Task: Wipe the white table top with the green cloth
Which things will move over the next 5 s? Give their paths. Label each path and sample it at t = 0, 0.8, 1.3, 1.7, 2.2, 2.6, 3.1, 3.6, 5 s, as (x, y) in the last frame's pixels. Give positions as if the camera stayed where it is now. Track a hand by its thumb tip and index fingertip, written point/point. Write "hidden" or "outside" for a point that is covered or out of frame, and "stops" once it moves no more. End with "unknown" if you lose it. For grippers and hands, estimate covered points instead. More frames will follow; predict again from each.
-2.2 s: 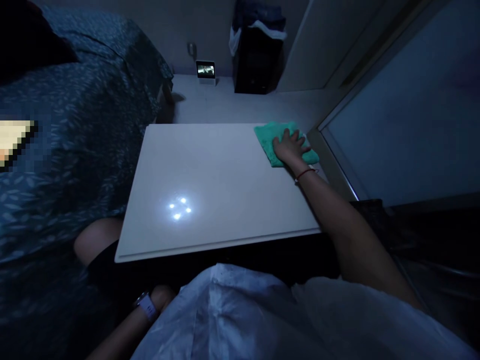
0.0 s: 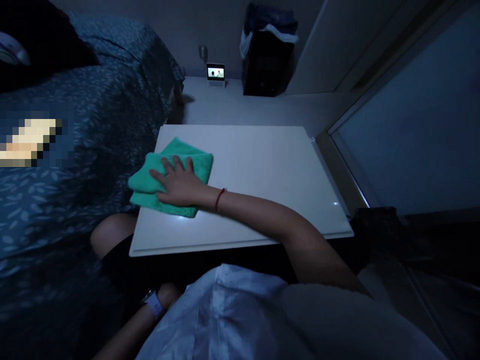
green cloth: (173, 178) (285, 167) (305, 193) (197, 185) (156, 227) (236, 217) (315, 207) (296, 142) (166, 147)
left hand: (174, 301)/(174, 308) (174, 298)/(174, 304) (166, 307)/(166, 308) (167, 306)/(172, 303) (175, 300)/(173, 301) (172, 301)/(171, 308) (172, 316)/(172, 307) (171, 308)/(172, 303) (177, 302)/(177, 308)
right hand: (156, 198)/(150, 172) (271, 170)/(271, 152) (288, 193)/(295, 173) (182, 204)/(178, 176) (153, 260)/(121, 250) (234, 251)/(215, 223) (310, 204)/(313, 185) (294, 138)/(303, 129) (145, 158)/(146, 145)

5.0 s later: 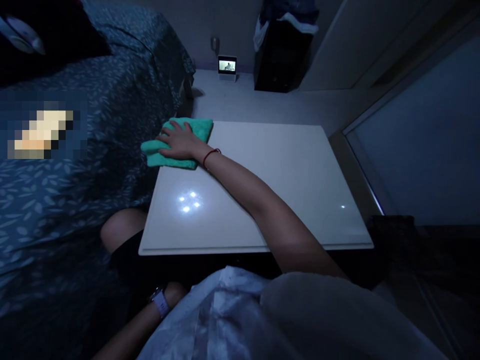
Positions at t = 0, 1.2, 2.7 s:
green cloth: (177, 143) (219, 136) (238, 149)
right hand: (156, 153)/(157, 139) (205, 135)/(205, 121) (225, 155)/(222, 137)

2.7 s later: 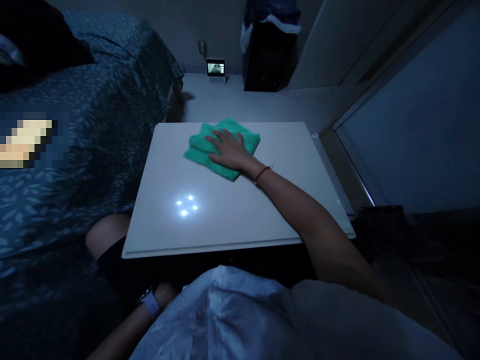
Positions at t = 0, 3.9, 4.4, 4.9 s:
green cloth: (222, 149) (267, 196) (276, 188) (291, 141)
right hand: (209, 156)/(205, 138) (252, 213)/(246, 185) (262, 200)/(256, 177) (286, 139)/(292, 126)

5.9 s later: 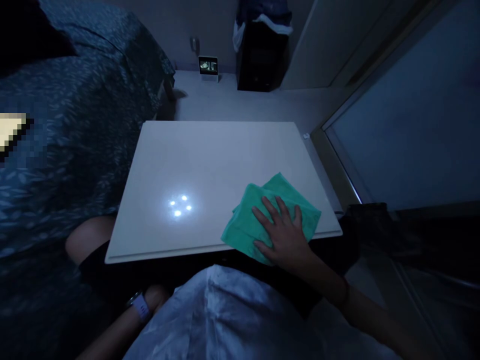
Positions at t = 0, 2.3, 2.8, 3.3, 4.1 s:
green cloth: (271, 218) (141, 226) (133, 187) (175, 136) (170, 158)
right hand: (255, 237)/(252, 208) (136, 265)/(104, 242) (102, 197)/(114, 185) (158, 138)/(163, 123) (146, 164)/(155, 144)

